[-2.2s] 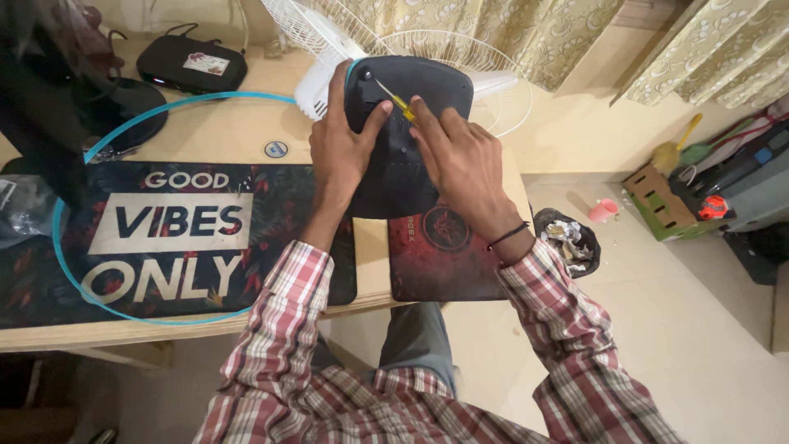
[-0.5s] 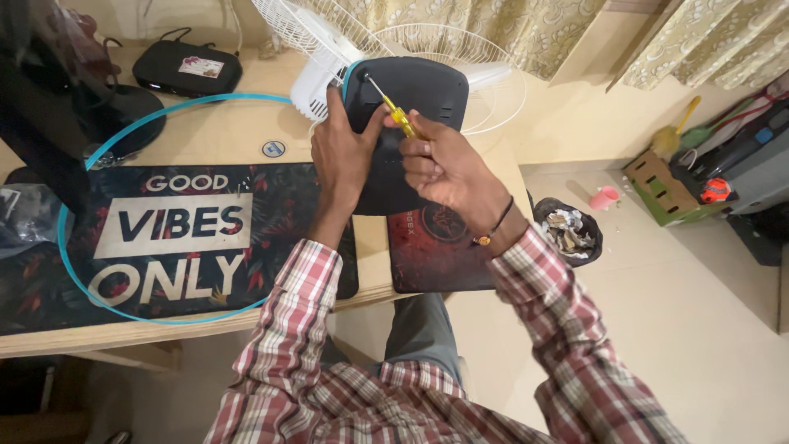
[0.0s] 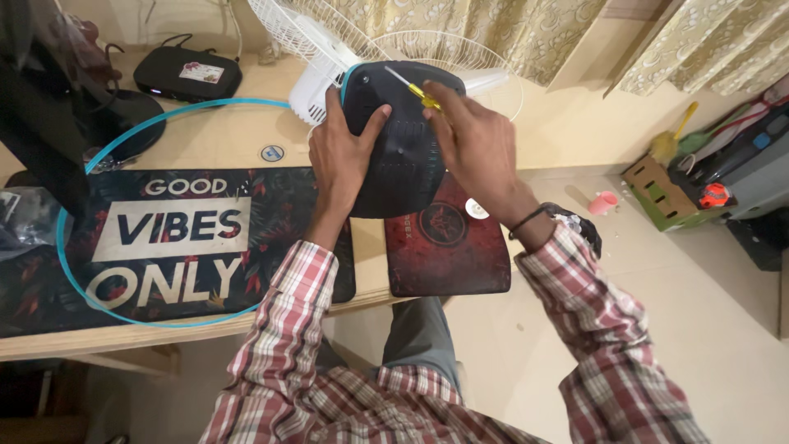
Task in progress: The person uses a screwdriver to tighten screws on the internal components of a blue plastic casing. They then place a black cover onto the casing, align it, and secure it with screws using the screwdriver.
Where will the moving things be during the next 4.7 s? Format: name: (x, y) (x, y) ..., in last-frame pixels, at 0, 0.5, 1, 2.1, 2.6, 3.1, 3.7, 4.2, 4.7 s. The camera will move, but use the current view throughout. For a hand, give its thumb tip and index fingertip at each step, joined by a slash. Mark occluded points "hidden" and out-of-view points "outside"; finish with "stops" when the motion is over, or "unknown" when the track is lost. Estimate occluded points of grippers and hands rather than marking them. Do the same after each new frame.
yellow-handled screwdriver: (417, 92) (394, 96) (396, 96) (406, 118) (387, 99) (389, 98) (392, 98) (391, 103) (415, 101)
left hand: (388, 107)/(336, 85) (387, 106)/(338, 89) (389, 109)/(338, 89) (384, 104)/(332, 91) (386, 109)/(349, 103) (387, 109)/(345, 101) (391, 113)/(349, 106) (389, 108)/(335, 89) (398, 113)/(351, 98)
right hand: (426, 108)/(429, 84) (411, 117)/(401, 82) (409, 114)/(404, 79) (421, 121)/(400, 132) (404, 126)/(387, 94) (400, 121)/(384, 88) (402, 113)/(392, 84) (408, 102)/(386, 115) (425, 125)/(418, 96)

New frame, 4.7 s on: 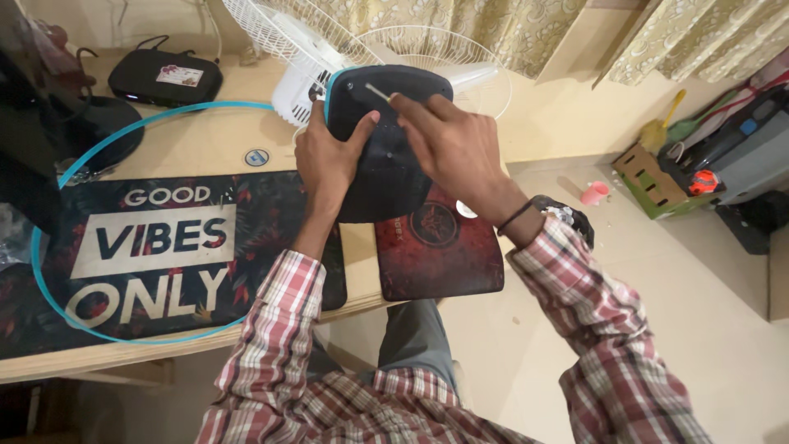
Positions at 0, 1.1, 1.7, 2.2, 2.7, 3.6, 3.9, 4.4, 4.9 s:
yellow-handled screwdriver: (393, 104) (374, 99) (378, 116) (388, 107) (370, 103) (369, 103) (370, 104) (364, 102) (373, 124)
left hand: (378, 115)/(330, 102) (373, 114)/(330, 104) (374, 120)/(323, 99) (379, 114)/(337, 108) (368, 113)/(341, 109) (371, 115)/(343, 113) (370, 116)/(344, 114) (365, 117)/(336, 113) (372, 125)/(344, 118)
right hand: (405, 127)/(396, 98) (381, 122)/(371, 87) (390, 111)/(361, 116) (396, 123)/(393, 99) (377, 119)/(371, 90) (375, 120)/(370, 91) (376, 119)/(371, 92) (367, 120)/(370, 111) (385, 114)/(357, 124)

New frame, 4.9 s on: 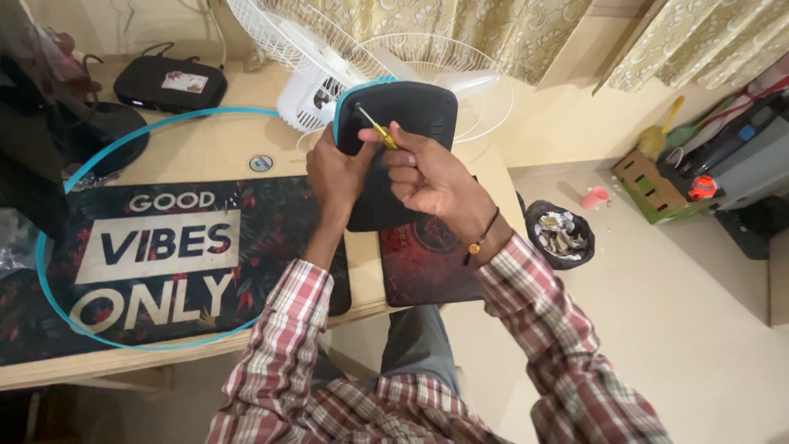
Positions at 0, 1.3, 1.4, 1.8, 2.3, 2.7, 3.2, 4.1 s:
right hand: (393, 122)/(366, 132) (401, 143)/(376, 103) (396, 142)/(375, 105) (380, 123)/(371, 114) (392, 130)/(380, 142) (400, 146)/(393, 115) (393, 146)/(382, 113) (397, 151)/(388, 118)

